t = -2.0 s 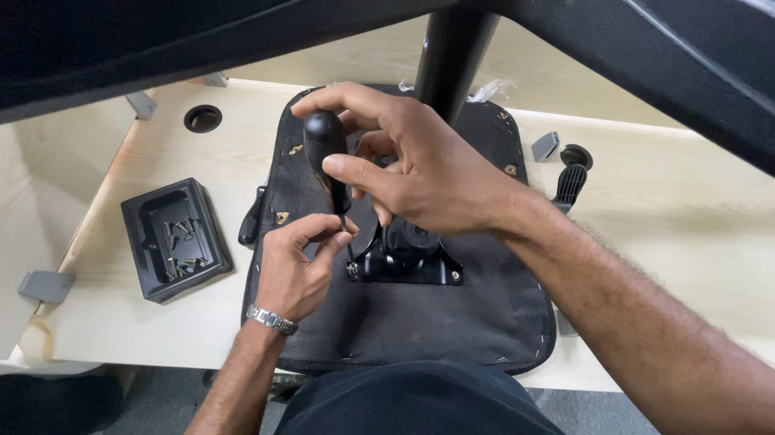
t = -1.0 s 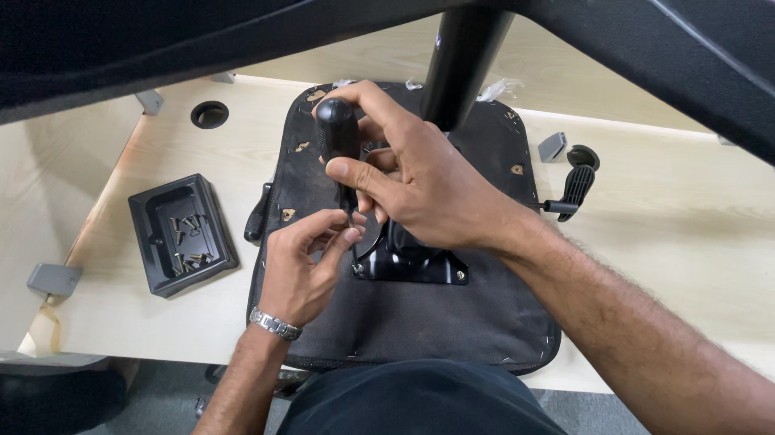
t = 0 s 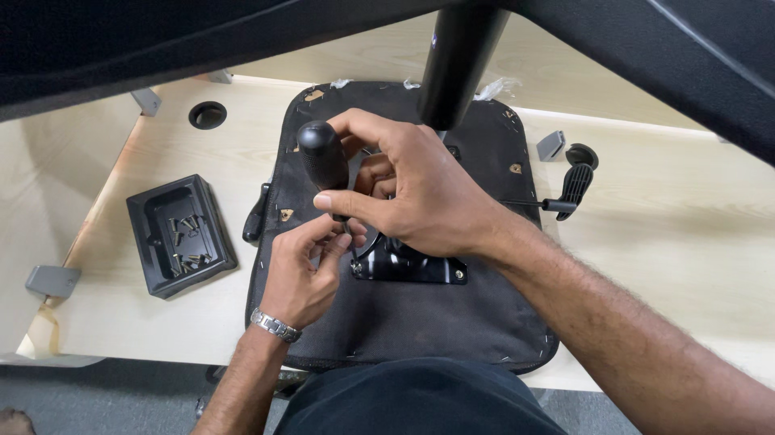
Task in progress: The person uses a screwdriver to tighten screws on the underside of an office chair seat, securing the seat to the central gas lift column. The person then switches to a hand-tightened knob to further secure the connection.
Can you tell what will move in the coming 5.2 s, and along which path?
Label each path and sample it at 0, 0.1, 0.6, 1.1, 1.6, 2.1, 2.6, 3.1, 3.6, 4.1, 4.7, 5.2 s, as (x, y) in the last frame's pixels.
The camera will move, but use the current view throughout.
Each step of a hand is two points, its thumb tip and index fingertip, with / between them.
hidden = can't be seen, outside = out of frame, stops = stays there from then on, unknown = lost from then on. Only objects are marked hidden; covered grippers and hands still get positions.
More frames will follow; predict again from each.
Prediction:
black-handled screwdriver: (331, 179) (332, 181) (337, 184) (346, 189) (360, 194) (369, 170) (370, 162) (346, 177) (324, 173) (306, 173) (326, 168) (311, 175)
small metal screw: (357, 268) (358, 269) (359, 262) (355, 266) (351, 270) (347, 273) (341, 263) stops
left hand: (347, 235)/(360, 233) (348, 236)/(360, 237) (366, 233)/(358, 227) (363, 235)/(349, 222) (367, 239)/(353, 226) (356, 258)/(349, 227) (344, 272)/(344, 258) (351, 271)/(347, 261) stops
right hand: (325, 201)/(320, 164) (322, 204)/(321, 166) (321, 210)/(333, 165) (331, 220)/(342, 178) (343, 215)/(359, 184) (345, 182)/(369, 156) (348, 171)/(365, 139) (328, 186)/(351, 164) (306, 190)/(329, 169) (289, 198)/(313, 168) (310, 187)/(328, 159) (294, 197)/(313, 166)

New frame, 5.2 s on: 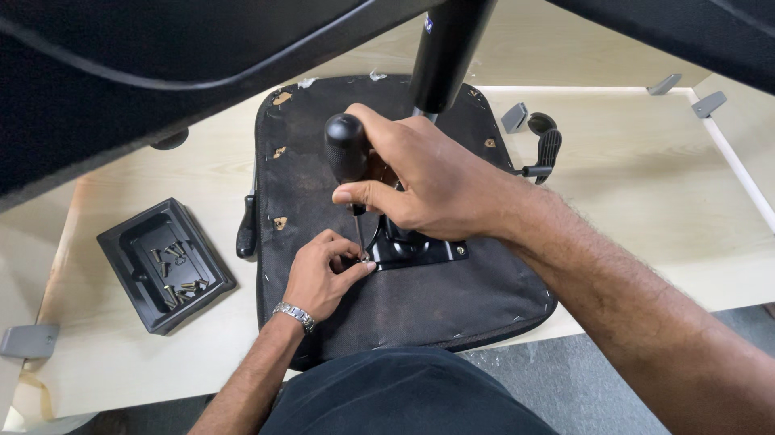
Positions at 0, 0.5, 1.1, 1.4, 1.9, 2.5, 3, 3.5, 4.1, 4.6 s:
black-handled screwdriver: (351, 172) (326, 177) (339, 182) (347, 177) (357, 193) (350, 191) (360, 197) (352, 188) (360, 188) (361, 187)
left hand: (373, 267)/(360, 260) (366, 240)/(354, 237) (362, 236)/(370, 233) (360, 236)/(374, 235) (321, 223)/(348, 165) (358, 173)/(361, 132) (373, 185)/(370, 140) (390, 185)/(364, 146) (396, 186)/(370, 137) (359, 165)/(365, 140)
right hand: (339, 196)/(351, 163) (293, 210)/(330, 158) (304, 210)/(331, 156) (336, 191)/(332, 154) (330, 207)/(370, 172) (348, 226)/(339, 190) (351, 226)/(359, 200) (352, 227)/(364, 198) (353, 230)/(374, 209) (357, 228)/(353, 216)

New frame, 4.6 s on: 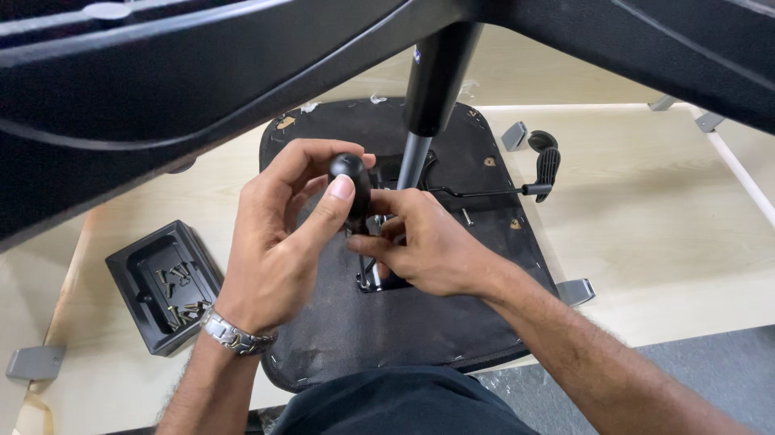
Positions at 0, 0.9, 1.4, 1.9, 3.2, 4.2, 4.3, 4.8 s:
left hand: (350, 186)/(357, 161) (360, 184)/(347, 163) (332, 170)/(348, 162) (358, 190)/(343, 166) (341, 183)/(327, 156) (358, 191)/(343, 157) (368, 195)/(339, 160) (371, 202)/(353, 160)
right hand: (352, 244)/(349, 232) (342, 242)/(346, 229) (344, 240)/(335, 230) (338, 246)/(340, 218) (336, 238)/(353, 209) (340, 244)/(344, 227) (334, 244)/(349, 219) (338, 238)/(344, 219)

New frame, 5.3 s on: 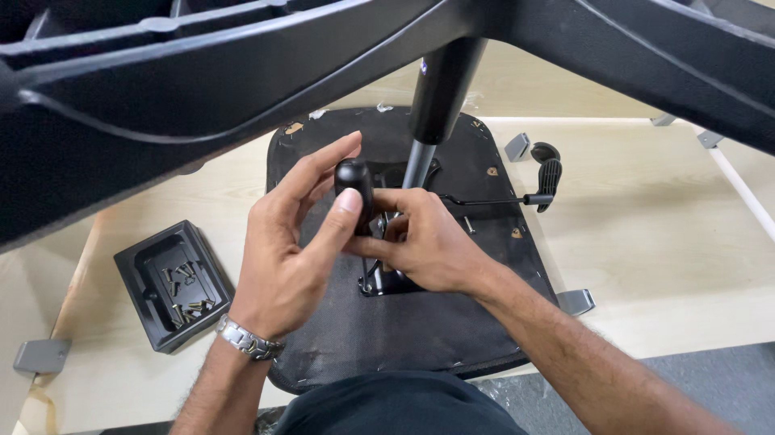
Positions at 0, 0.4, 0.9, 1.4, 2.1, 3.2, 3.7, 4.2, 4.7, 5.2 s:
black-handled screwdriver: (357, 210) (369, 211) (351, 212) (347, 210) (352, 210) (348, 215) (341, 211) (348, 202) (352, 205) (354, 207)
left hand: (362, 203)/(356, 143) (361, 194)/(355, 170) (380, 201)/(360, 174) (374, 204)/(342, 172) (355, 197)/(339, 172) (366, 205)/(346, 176) (357, 200)/(341, 163) (344, 195)/(344, 160) (353, 202)/(334, 147) (355, 203)/(349, 171)
right hand: (348, 246)/(350, 232) (346, 247)/(361, 238) (341, 249)/(356, 236) (345, 246)/(358, 229) (336, 252)/(341, 218) (340, 250)/(356, 237) (341, 249)/(350, 229) stops

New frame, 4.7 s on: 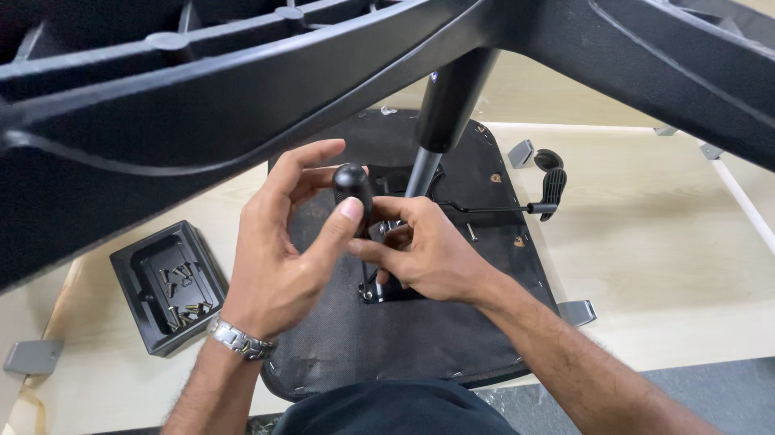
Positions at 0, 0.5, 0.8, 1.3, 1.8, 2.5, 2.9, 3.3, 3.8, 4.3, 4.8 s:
black-handled screwdriver: (357, 213) (359, 215) (355, 214) (354, 213) (350, 218) (347, 219) (343, 217) (347, 220) (351, 223) (346, 226) (338, 222)
left hand: (359, 211)/(342, 154) (361, 212)/(356, 179) (365, 218)/(348, 185) (371, 217)/(346, 183) (375, 217)/(355, 186) (373, 217)/(352, 182) (369, 214)/(351, 180) (371, 219)/(351, 190) (365, 208)/(336, 190) (361, 206)/(345, 185) (362, 207)/(331, 179)
right hand: (351, 249)/(348, 231) (354, 252)/(349, 232) (348, 261)/(346, 231) (347, 255)/(350, 234) (340, 249)/(342, 228) (341, 261)/(345, 234) (348, 253)/(345, 240) (342, 261)/(353, 242) (339, 261)/(344, 244) (332, 262)/(345, 240) (335, 256)/(336, 240)

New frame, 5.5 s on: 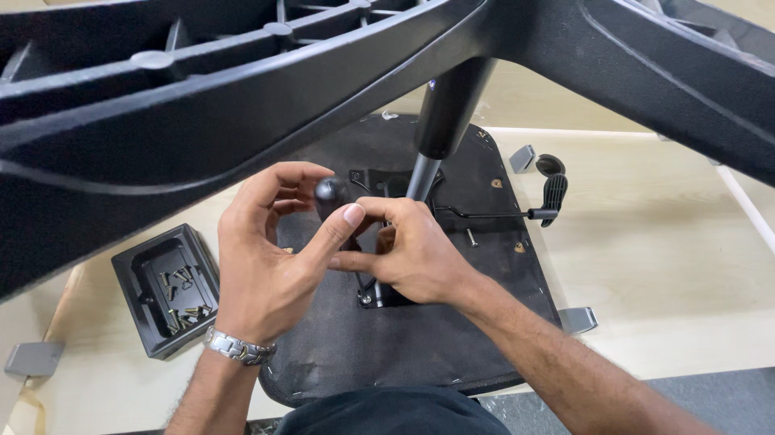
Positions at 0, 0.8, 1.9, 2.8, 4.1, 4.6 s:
black-handled screwdriver: (339, 222) (342, 223) (346, 219) (340, 222) (392, 203) (406, 205)
left hand: (357, 212)/(330, 183) (355, 207)/(332, 183) (338, 203)/(336, 176) (361, 214)/(331, 187) (358, 302)/(347, 283) (359, 312)/(346, 293)
right hand: (331, 262)/(334, 240) (327, 271)/(336, 237) (335, 252)/(341, 239) (334, 258)/(353, 239) (371, 235)/(371, 230) (383, 232)/(385, 217)

